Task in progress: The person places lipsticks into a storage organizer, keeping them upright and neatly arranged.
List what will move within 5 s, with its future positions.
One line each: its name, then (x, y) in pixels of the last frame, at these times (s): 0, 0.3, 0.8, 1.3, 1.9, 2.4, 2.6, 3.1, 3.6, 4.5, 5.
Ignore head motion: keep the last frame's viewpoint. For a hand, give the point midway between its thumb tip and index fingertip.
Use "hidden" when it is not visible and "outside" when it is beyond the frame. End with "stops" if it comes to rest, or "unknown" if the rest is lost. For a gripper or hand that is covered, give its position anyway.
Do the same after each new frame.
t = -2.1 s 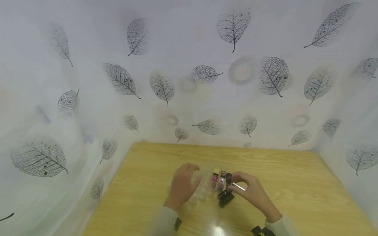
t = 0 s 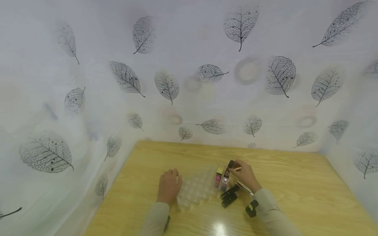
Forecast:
shiny silver lipstick: (245, 189) (245, 189) (245, 189) (245, 189) (242, 187) (242, 187) (242, 187) (242, 187) (242, 186) (246, 180) (244, 180)
left hand: (179, 177) (179, 177) (179, 177) (179, 177) (179, 177) (179, 177) (179, 177) (180, 176) (180, 175) (179, 175) (195, 174)
right hand: (230, 169) (230, 170) (232, 170) (240, 177) (242, 185) (242, 187) (242, 189) (242, 190) (243, 189) (247, 182) (243, 182)

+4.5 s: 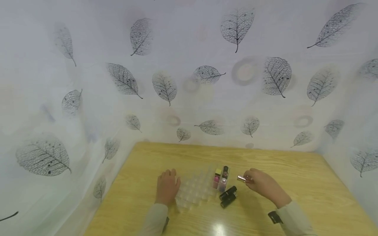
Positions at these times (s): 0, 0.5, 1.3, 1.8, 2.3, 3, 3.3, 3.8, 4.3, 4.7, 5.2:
shiny silver lipstick: (244, 180) (242, 180) (222, 182) (226, 180) (235, 183) (235, 184) (241, 177) (234, 163) (222, 161) stops
left hand: (177, 176) (194, 175) (237, 190) (234, 191) (225, 184) (232, 185) (207, 179) (182, 176) stops
right hand: (246, 183) (241, 183) (225, 185) (226, 185) (236, 187) (232, 190) (238, 182) (231, 165) (222, 164) (220, 165) (220, 167)

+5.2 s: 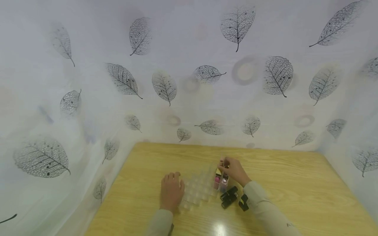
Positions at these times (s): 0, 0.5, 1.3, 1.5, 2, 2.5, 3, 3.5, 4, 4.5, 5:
black lipstick with silver-ringed end: (229, 201) (229, 201) (229, 201) (229, 201) (227, 203) (227, 203) (231, 205) (232, 207) (233, 193) (231, 184) (227, 181)
left hand: (181, 178) (181, 178) (181, 178) (181, 178) (180, 178) (181, 178) (181, 178) (181, 178) (181, 178) (181, 176) (202, 175)
right hand: (221, 168) (220, 168) (233, 173) (232, 187) (229, 205) (230, 205) (231, 208) (231, 210) (232, 197) (227, 186) (222, 184)

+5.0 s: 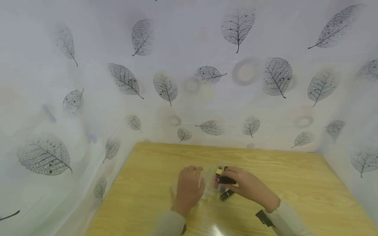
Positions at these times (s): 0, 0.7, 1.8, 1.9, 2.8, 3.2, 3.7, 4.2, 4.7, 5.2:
black lipstick with silver-ringed end: (227, 180) (221, 181) (224, 182) (226, 182) (219, 160) (216, 158) (214, 162) (215, 165) (215, 168) (214, 168)
left hand: (202, 174) (227, 183) (226, 183) (226, 184) (183, 176) (178, 178) stops
right hand: (223, 183) (221, 184) (224, 187) (224, 187) (218, 164) (215, 162) (212, 164) (214, 166) (214, 166) (227, 168)

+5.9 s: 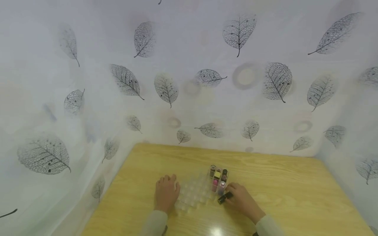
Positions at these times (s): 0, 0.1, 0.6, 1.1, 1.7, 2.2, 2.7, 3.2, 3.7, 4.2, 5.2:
black lipstick with gold band: (226, 197) (225, 198) (225, 199) (226, 201) (228, 200) (229, 200) (230, 197) (235, 186) (238, 184) (239, 183) (232, 184)
left hand: (176, 181) (176, 181) (176, 181) (176, 182) (177, 181) (177, 181) (177, 181) (177, 181) (177, 181) (182, 177) (226, 183)
right hand: (225, 197) (226, 198) (226, 201) (227, 203) (229, 203) (229, 203) (231, 200) (234, 189) (235, 186) (236, 185) (230, 186)

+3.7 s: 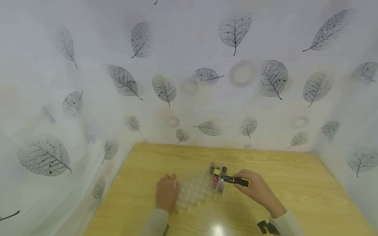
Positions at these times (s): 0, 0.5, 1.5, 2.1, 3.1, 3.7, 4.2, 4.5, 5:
black lipstick with gold band: (236, 181) (237, 180) (230, 181) (232, 181) (228, 182) (228, 178) (222, 173) (215, 171) (212, 171)
left hand: (176, 180) (181, 175) (224, 181) (223, 182) (227, 190) (187, 175) (177, 177) stops
right hand: (233, 183) (234, 182) (229, 183) (230, 183) (226, 184) (226, 180) (219, 175) (213, 173) (209, 172)

